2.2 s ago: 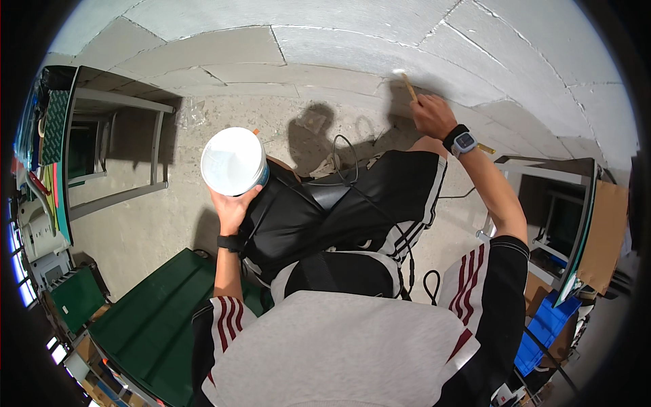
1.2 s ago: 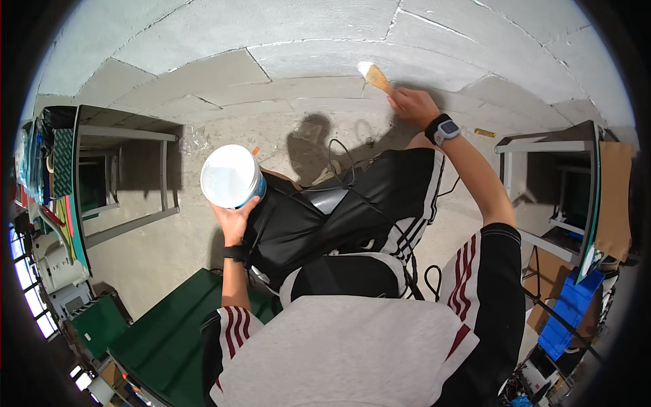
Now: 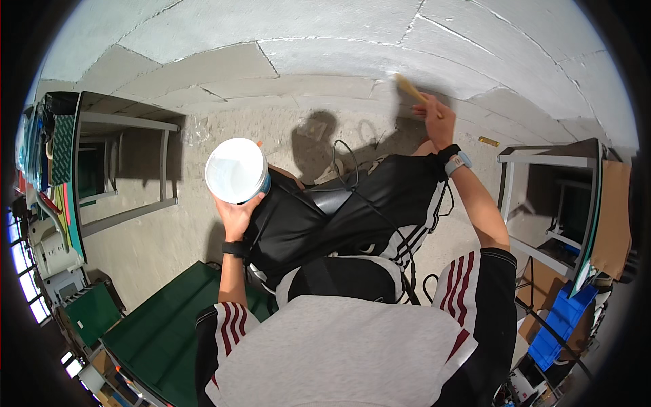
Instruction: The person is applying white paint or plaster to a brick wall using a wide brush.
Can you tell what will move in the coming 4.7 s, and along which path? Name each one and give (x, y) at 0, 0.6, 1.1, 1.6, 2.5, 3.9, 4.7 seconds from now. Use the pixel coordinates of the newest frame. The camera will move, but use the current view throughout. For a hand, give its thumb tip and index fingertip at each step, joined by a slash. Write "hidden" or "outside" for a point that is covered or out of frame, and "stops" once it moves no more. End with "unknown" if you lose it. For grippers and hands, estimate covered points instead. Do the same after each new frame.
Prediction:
white and blue paint tub: (238, 172) (238, 171) (237, 171) (237, 169) (238, 168) (237, 168) (254, 163)
wooden-handled paintbrush: (413, 92) (388, 83) (366, 88) (408, 87) (425, 95) (429, 88) (328, 121)
right hand: (428, 98)/(419, 93) (396, 99)/(396, 85) (373, 103)/(369, 91) (416, 100)/(415, 91) (428, 99)/(426, 93) (436, 100)/(436, 96) (359, 112)/(348, 114)

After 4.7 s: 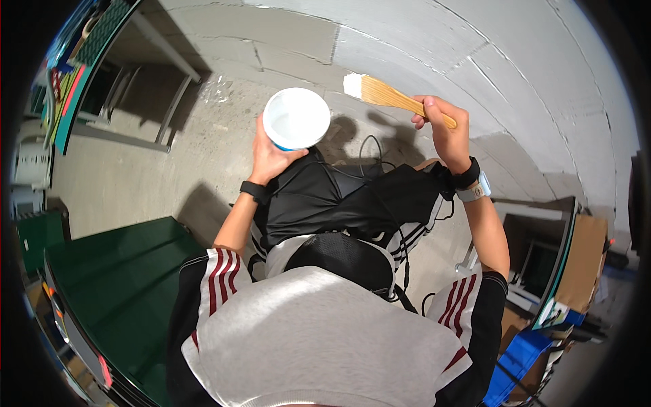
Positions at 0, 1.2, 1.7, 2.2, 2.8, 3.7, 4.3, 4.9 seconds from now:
white and blue paint tub: (296, 120) (302, 127) (296, 108) (307, 90) (305, 84) (286, 90) (271, 113) (269, 116)
wooden-handled paintbrush: (397, 99) (318, 114) (340, 105) (366, 98) (363, 80) (360, 63) (344, 72) (345, 76)
left hand: (305, 150)/(275, 111) (311, 151)/(280, 110) (307, 139)/(266, 97) (313, 119)/(281, 80) (313, 112)/(279, 75) (295, 115)/(259, 84) (285, 139)/(245, 106) (285, 140)/(243, 111)
right hand: (426, 99)/(411, 101) (323, 98)/(320, 111) (371, 88)/(354, 100) (393, 99)/(376, 99) (392, 84)/(390, 88) (382, 63)/(373, 65) (354, 87)/(350, 77) (360, 96)/(352, 85)

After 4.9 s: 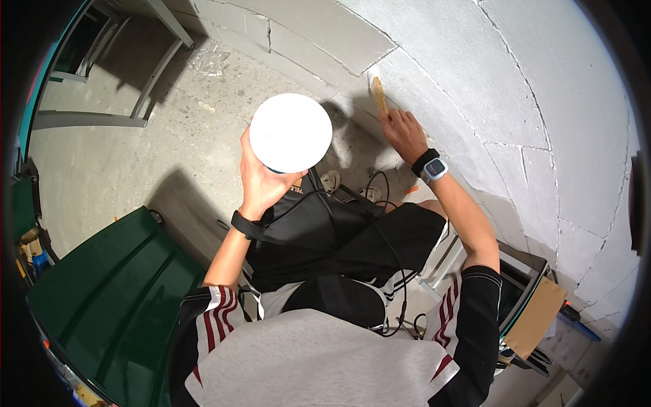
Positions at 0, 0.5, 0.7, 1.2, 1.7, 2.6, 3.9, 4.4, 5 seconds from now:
wooden-handled paintbrush: (380, 99) (378, 97) (378, 103) (370, 100) (371, 96) (398, 108) (395, 93) (408, 99) (393, 103)
right hand: (389, 126)/(384, 112) (389, 120)/(384, 109) (388, 124)/(383, 113) (378, 119)/(376, 112) (376, 114)/(378, 109) (401, 119)/(399, 111) (401, 109)/(400, 100) (409, 118)/(410, 108) (401, 124)/(401, 110)

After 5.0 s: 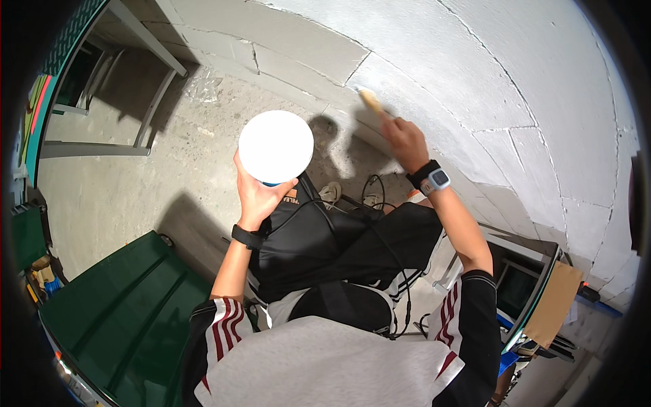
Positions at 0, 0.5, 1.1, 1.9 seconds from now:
wooden-handled paintbrush: (375, 107) (386, 123) (369, 117) (389, 122)
right hand: (386, 126)/(384, 113) (389, 145)/(388, 138) (380, 136)/(378, 129) (391, 144)/(392, 142)

